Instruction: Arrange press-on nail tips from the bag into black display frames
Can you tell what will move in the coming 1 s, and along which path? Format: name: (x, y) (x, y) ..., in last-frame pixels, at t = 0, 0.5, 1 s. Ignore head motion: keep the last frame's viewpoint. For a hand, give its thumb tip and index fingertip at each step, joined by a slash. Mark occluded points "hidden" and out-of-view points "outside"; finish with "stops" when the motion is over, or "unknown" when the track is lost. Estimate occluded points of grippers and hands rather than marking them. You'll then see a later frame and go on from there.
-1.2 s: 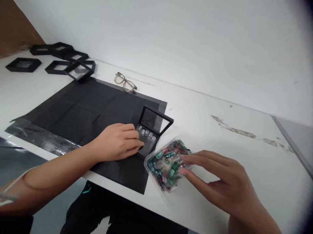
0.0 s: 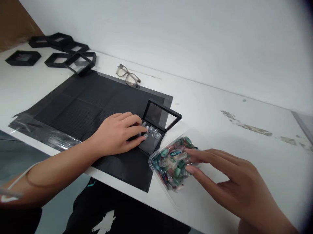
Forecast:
left hand: (144, 137)/(146, 130) (140, 140)/(141, 132) (137, 134)/(142, 129)
right hand: (190, 166)/(188, 156) (191, 161)/(187, 146) (192, 163)/(187, 150)

